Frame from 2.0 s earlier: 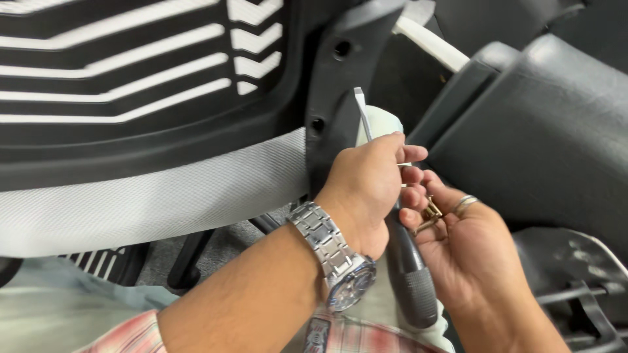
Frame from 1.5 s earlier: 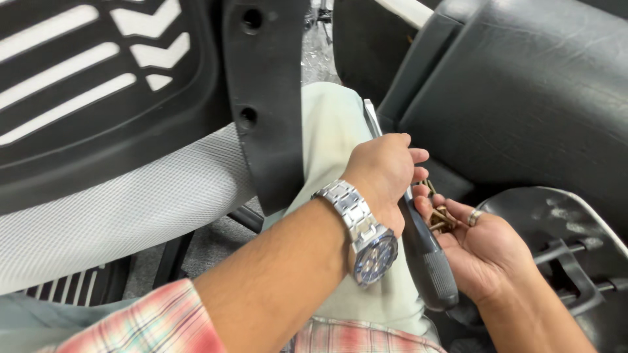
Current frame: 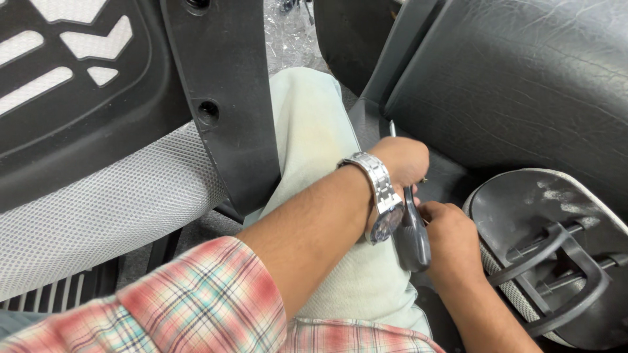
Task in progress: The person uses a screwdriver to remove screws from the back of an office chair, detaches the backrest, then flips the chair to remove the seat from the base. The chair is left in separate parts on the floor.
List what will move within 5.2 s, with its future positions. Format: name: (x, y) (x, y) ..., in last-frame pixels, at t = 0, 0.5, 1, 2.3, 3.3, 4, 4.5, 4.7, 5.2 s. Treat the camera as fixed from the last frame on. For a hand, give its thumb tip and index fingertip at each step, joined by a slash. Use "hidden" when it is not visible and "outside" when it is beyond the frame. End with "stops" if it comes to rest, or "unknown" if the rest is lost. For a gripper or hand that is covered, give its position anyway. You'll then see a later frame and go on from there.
black-handled flathead screwdriver: (408, 206) (410, 202) (408, 199) (397, 203) (47, 254) (52, 116) (66, 69) (65, 49) outside
slatted backrest with grey mesh: (69, 83) (69, 83) (69, 83) (69, 83) (69, 83) (62, 20) outside outside outside
left hand: (418, 158)/(418, 169) (426, 155)/(423, 166) (425, 155)/(422, 164) (413, 145)/(433, 154) outside unknown
right hand: (415, 222)/(419, 211) (416, 227)/(420, 215) (409, 227)/(413, 215) (467, 161)/(447, 165) (103, 277)/(101, 234) (12, 140)/outside (44, 100)/(1, 53) (35, 82)/outside outside

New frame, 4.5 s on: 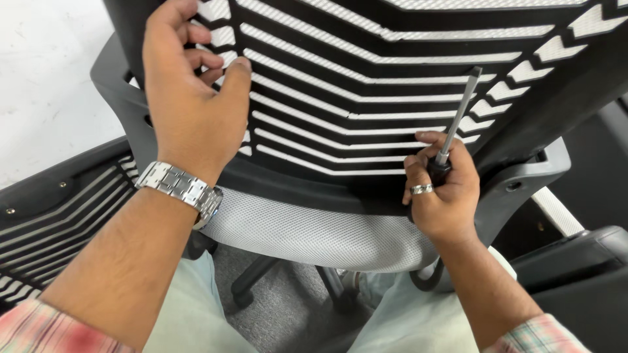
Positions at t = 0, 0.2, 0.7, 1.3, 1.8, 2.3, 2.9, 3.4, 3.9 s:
black-handled flathead screwdriver: (442, 159) (445, 150) (451, 125) (500, 93) (484, 106) (408, 256) (413, 309) (385, 287) (390, 276)
slatted backrest with grey mesh: (363, 83) (368, 63) (348, 41) (361, 34) (356, 11) (311, 113) (302, 141) (291, 137) (309, 132)
left hand: (239, 67)/(197, 11) (260, 54)/outside outside outside outside (313, 69)/(378, 65) (303, 180)/(339, 188) (305, 225)/(333, 270) (324, 212)/(331, 271)
right hand: (410, 161)/(418, 138) (410, 152)/(422, 128) (443, 127)/(479, 68) (481, 66)/(517, 29) (483, 64)/(490, 39) (480, 202)/(448, 200) (468, 218)/(457, 239) (431, 221)/(422, 245) (439, 214)/(437, 243)

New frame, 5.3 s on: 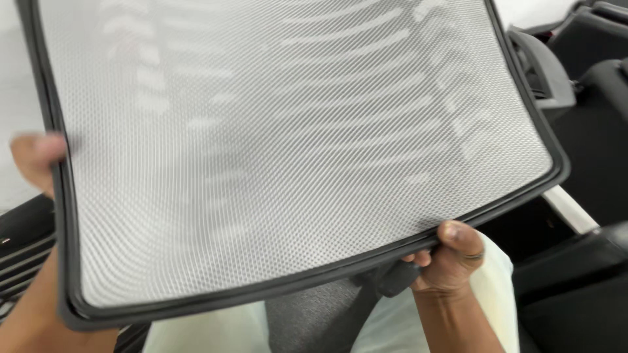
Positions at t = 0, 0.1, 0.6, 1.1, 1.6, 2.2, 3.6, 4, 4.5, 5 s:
black-handled flathead screwdriver: (400, 277) (385, 274) (385, 213) (386, 237) (409, 196) (395, 155) (271, 109) (238, 121) (219, 165) (191, 175)
slatted backrest with grey mesh: (285, 127) (259, 136) (188, 135) (180, 162) (198, 201) (214, 175) (144, 255) (110, 268) (127, 273) (104, 271)
left hand: (58, 138)/(109, 122) (56, 164)/(100, 143) (87, 239)/(96, 199) (63, 286)/(64, 279) (52, 310)/(71, 308) (105, 238)/(121, 231) (38, 328)/(77, 317) (12, 339)/(70, 312) (15, 315)/(57, 305) outside/(24, 303)
right hand: (449, 229)/(427, 246) (425, 228)/(407, 238) (368, 190)/(380, 196) (378, 202)/(377, 210) (384, 187)/(391, 193) (367, 146)/(373, 145) (233, 111)/(246, 120) (205, 124)/(214, 136) (196, 154)/(201, 159) (164, 152)/(172, 163)

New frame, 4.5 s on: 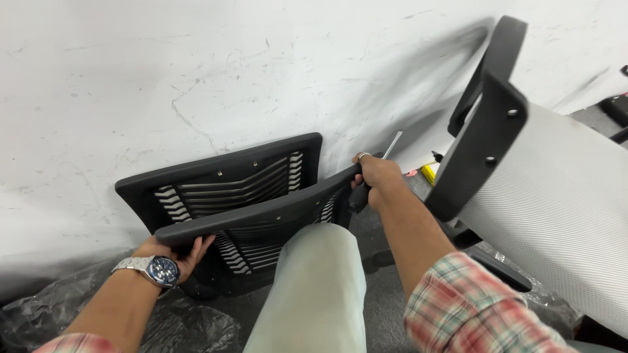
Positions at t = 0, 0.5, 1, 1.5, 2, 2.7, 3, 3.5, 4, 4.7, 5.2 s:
black-handled flathead screwdriver: (371, 175) (338, 172) (328, 167) (323, 173) (434, 222) (594, 287) (598, 289) (539, 285) (473, 269) (392, 223) (384, 189)
slatted backrest with grey mesh: (265, 235) (245, 225) (254, 209) (256, 194) (402, 222) stops
grey-seat office chair with wheeled base: (549, 211) (549, 211) (549, 211) (549, 211) (549, 211) (521, 188) (525, 184) (551, 196) (562, 201) (556, 194) (558, 194)
left hand: (177, 228)/(201, 232) (160, 218)/(185, 221) (178, 210)/(200, 207) (264, 159)/(276, 172) (392, 160)/(392, 166) (433, 178)/(407, 154) (448, 191)/(414, 163) (455, 215)/(404, 175) (478, 288)/(462, 282) (424, 203)/(398, 201) (415, 168)/(397, 180)
right hand: (355, 157)/(358, 163) (325, 145)/(326, 156) (309, 147)/(312, 160) (305, 151)/(304, 161) (413, 204)/(406, 212) (566, 262)/(562, 268) (569, 260)/(571, 271) (547, 264)/(527, 258) (490, 264)/(468, 261) outside outside

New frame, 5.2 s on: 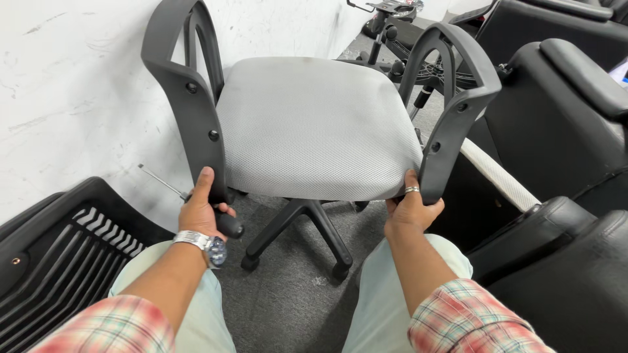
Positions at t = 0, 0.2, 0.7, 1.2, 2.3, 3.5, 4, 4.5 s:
black-handled flathead screwdriver: (194, 202) (188, 202) (187, 172) (160, 88) (197, 63) (248, 157) (269, 227) (259, 213)
grey-seat office chair with wheeled base: (314, 132) (314, 132) (320, 127) (326, 104) (337, 76) (351, 74) stops
left hand: (207, 168)/(207, 186) (204, 166)/(206, 185) (192, 112)/(197, 133) (172, 22)/(181, 46) (222, 8)/(219, 41) (256, 152)/(250, 174) (275, 236)/(259, 232) (267, 222)/(254, 220)
right hand: (408, 170)/(428, 185) (408, 171)/(428, 186) (437, 142)/(453, 152) (466, 83)/(470, 104) (439, 93)/(486, 98) (318, 272)/(326, 270) (328, 261)/(331, 262) (328, 241)/(333, 243)

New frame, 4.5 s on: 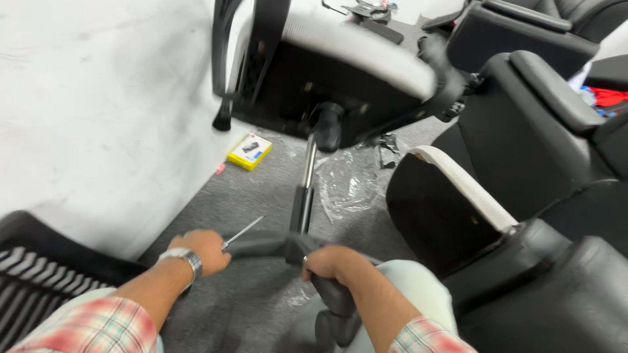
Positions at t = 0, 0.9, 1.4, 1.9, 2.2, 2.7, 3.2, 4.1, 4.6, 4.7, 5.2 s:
black-handled flathead screwdriver: (226, 246) (243, 214) (235, 231) (238, 244) (237, 253) (241, 253) (232, 252) (232, 244) (186, 238) (171, 232) (171, 221)
grey-seat office chair with wheeled base: (329, 98) (312, 118) (314, 123) (322, 124) (316, 125) (318, 126) (319, 130) (316, 131) (319, 124) (316, 125) (322, 131)
left hand: (235, 257)/(221, 252) (247, 229)/(236, 229) (241, 234)/(232, 233) (252, 243)/(241, 246) (257, 249)/(251, 263) (261, 237)/(262, 240) (252, 239)/(244, 239) (249, 233)/(253, 235) (206, 211)/(198, 226) (197, 202)/(190, 218) (188, 186)/(181, 198)
right hand: (304, 275)/(311, 274) (328, 212)/(331, 228) (328, 225)/(326, 239) (305, 239)/(308, 245) (325, 255)/(335, 253) (316, 253)/(326, 250) (313, 252)/(323, 247) (309, 251)/(320, 240) (331, 263)/(343, 250) (337, 271)/(349, 257) (302, 230)/(313, 217)

